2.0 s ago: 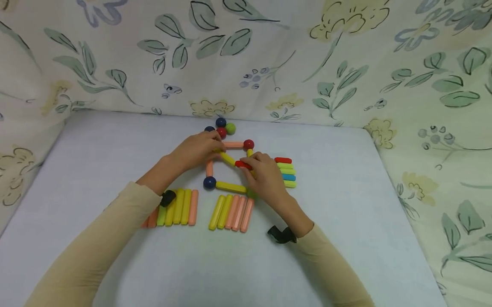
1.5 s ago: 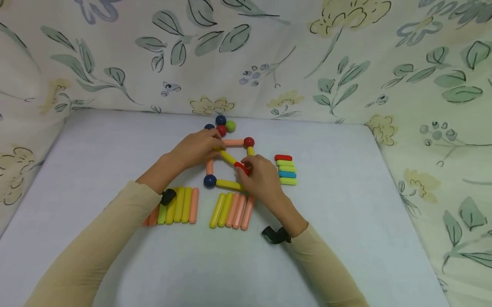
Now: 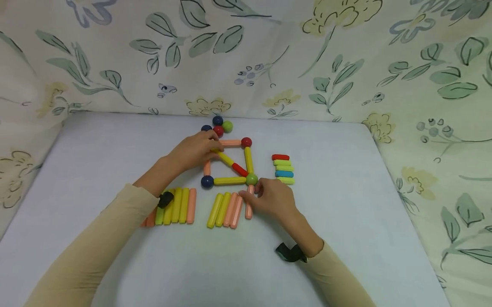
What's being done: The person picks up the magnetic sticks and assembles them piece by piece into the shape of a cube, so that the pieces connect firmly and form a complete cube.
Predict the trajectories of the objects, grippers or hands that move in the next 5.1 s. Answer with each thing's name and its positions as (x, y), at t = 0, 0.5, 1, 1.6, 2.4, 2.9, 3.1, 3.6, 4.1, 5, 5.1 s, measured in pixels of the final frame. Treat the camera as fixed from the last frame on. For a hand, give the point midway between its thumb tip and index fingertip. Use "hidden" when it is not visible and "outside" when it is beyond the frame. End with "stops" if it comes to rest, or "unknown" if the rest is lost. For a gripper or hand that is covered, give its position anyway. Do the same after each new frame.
long pink magnetic stick: (249, 203) (261, 209) (268, 215) (268, 214) (268, 214) (268, 214) (268, 214) (268, 214) (268, 214) (254, 166) (254, 169)
left hand: (220, 156) (221, 157) (225, 162) (220, 159) (215, 151) (206, 159) (210, 158) (211, 158) (207, 156) (201, 182) (202, 183)
right hand: (249, 196) (253, 194) (254, 197) (238, 183) (243, 178) (247, 159) (248, 159) (249, 160) (263, 184) (253, 165) (253, 169)

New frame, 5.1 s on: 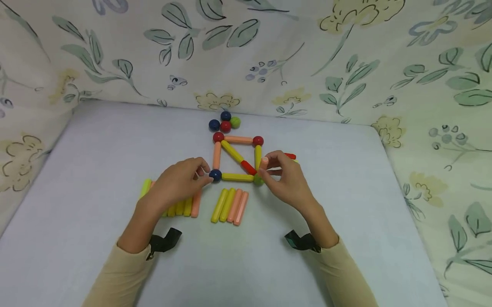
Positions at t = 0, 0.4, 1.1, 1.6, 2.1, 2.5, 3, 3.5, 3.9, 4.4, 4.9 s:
long yellow magnetic stick: (219, 206) (219, 206) (219, 206) (223, 200) (218, 168) (221, 165) (217, 163) stops
long pink magnetic stick: (241, 208) (241, 208) (241, 208) (241, 208) (241, 208) (241, 208) (241, 208) (241, 208) (243, 212) (243, 217) (258, 148)
left hand: (209, 178) (207, 175) (216, 190) (221, 204) (220, 173) (221, 168) (219, 172) (220, 173) stops
right hand: (260, 167) (262, 169) (263, 169) (264, 170) (265, 171) (263, 172) (264, 172) (256, 202) (241, 221) (239, 224) (256, 149)

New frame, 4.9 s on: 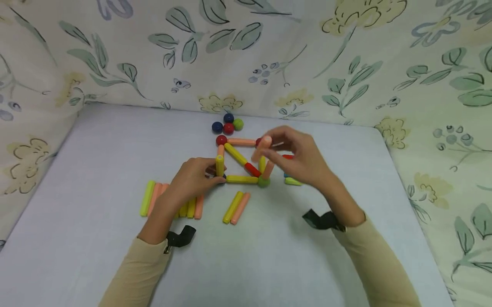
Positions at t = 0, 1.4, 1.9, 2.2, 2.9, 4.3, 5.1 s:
long pink magnetic stick: (261, 149) (222, 128) stops
long pink magnetic stick: (241, 208) (241, 208) (240, 208) (241, 218) (261, 185) (266, 132) (266, 131)
right hand: (259, 151) (279, 159) (241, 216) (242, 219) (259, 191) (265, 131) (263, 134)

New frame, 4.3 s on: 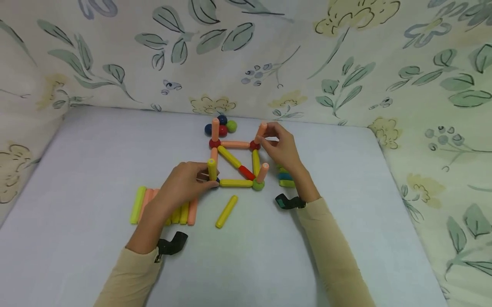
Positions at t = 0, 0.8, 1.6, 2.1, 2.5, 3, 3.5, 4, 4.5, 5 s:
green magnetic ball: (231, 126) (231, 126) (231, 126) (241, 125) (255, 97) (215, 116) stops
right hand: (259, 133) (257, 136) (237, 122) (237, 127) (251, 101) (210, 115) (208, 118) (231, 104) (276, 115) (288, 154)

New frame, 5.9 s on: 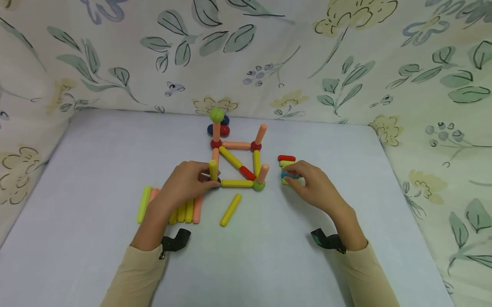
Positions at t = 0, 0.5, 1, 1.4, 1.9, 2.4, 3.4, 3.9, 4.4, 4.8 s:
red magnetic ball: (224, 131) (224, 131) (224, 131) (225, 131) (239, 121) (279, 108) (214, 162) stops
dark blue magnetic ball: (211, 130) (211, 130) (211, 130) (211, 130) (211, 130) (211, 130) (211, 130) (211, 130) (167, 163) (174, 163)
left hand: (217, 185) (217, 185) (216, 187) (216, 188) (216, 186) (217, 186) (217, 183) (217, 182) (183, 167) (193, 167)
right hand: (284, 178) (281, 161) (239, 124) (226, 131) (237, 122) (278, 110) (209, 165) (213, 164) (227, 158) (229, 214)

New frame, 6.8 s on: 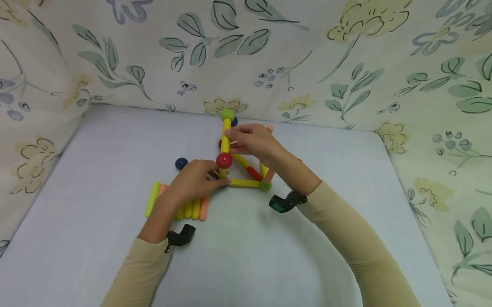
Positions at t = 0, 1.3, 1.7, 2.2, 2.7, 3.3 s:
long pink magnetic stick: (204, 206) (204, 206) (205, 204) (218, 205) (243, 194) (246, 155)
right hand: (225, 133) (242, 170) (204, 214) (223, 216) (243, 204) (240, 158)

